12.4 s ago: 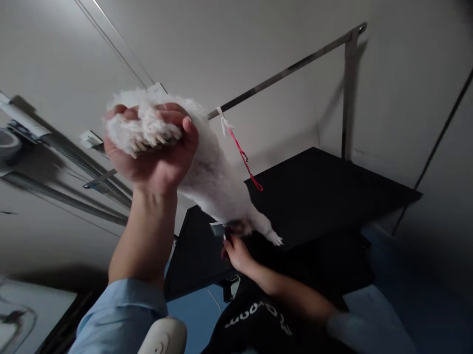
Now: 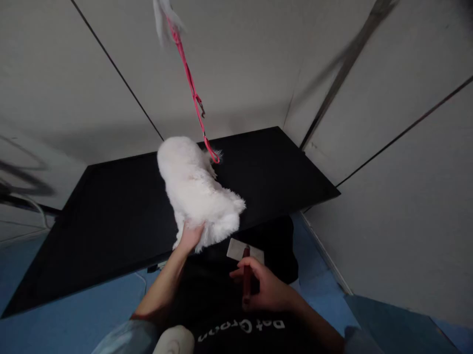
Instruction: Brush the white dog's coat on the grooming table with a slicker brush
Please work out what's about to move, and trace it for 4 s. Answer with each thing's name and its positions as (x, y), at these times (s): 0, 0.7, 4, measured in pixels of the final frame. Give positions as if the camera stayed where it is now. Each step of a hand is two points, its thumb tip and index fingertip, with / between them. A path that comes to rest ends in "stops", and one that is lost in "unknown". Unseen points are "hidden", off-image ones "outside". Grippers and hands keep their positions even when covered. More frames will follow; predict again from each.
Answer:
red-handled slicker brush: (246, 264) (233, 203) (233, 201)
right hand: (240, 309)/(235, 273) (238, 200)/(238, 200) (239, 187)/(242, 184)

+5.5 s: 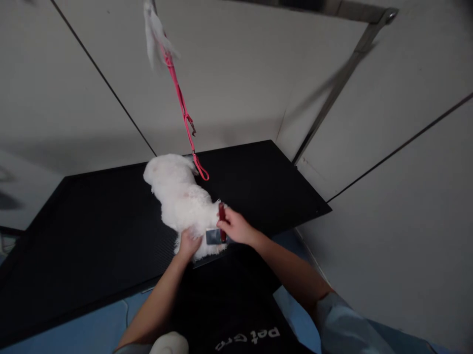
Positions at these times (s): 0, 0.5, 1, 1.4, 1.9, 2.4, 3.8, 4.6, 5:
red-handled slicker brush: (220, 231) (235, 208) (232, 219) (241, 216) (245, 222) (231, 224) (230, 223) (247, 216) (226, 224)
left hand: (201, 234)/(201, 234) (201, 234)/(201, 236) (200, 230)/(201, 234) (203, 225)/(201, 232) (203, 225)/(203, 231) (211, 214)/(211, 220) (219, 209)/(221, 207) (213, 234)/(216, 219) (214, 234)/(217, 217)
right hand: (224, 214)/(225, 207) (235, 207)/(237, 201) (234, 212)/(237, 208) (244, 213)/(248, 208) (247, 215)/(251, 212) (240, 213)/(242, 210) (241, 210)/(242, 207) (249, 211)/(252, 208) (240, 210)/(243, 207)

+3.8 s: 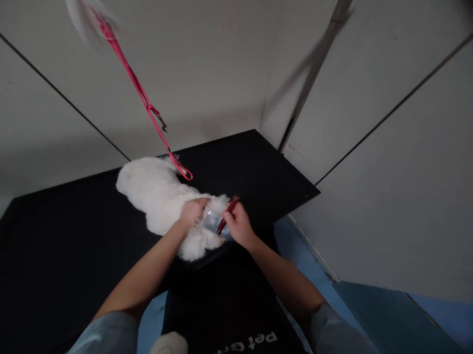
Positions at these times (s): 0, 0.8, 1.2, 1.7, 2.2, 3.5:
red-handled slicker brush: (221, 222) (238, 211) (217, 224) (244, 206) (205, 231) (223, 228)
left hand: (208, 209)/(211, 206) (205, 236)/(206, 219) (206, 236)/(208, 218) (197, 231)/(198, 226) (202, 238)/(202, 231) unknown
right hand: (232, 207)/(232, 203) (240, 206)/(243, 203) (230, 206)/(234, 203) (246, 202)/(249, 201) (217, 210)/(221, 206) (229, 213)/(232, 211)

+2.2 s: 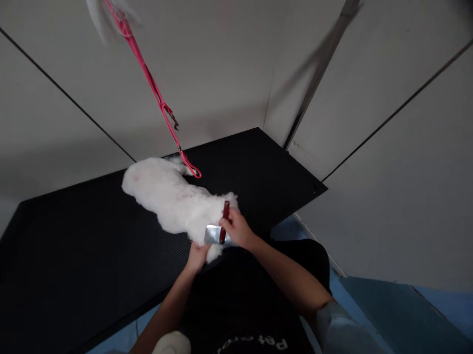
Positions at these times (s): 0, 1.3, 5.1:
red-handled slicker brush: (221, 230) (238, 227) (231, 222)
right hand: (232, 209)/(235, 205) (243, 212)/(245, 210) (237, 206)/(239, 203)

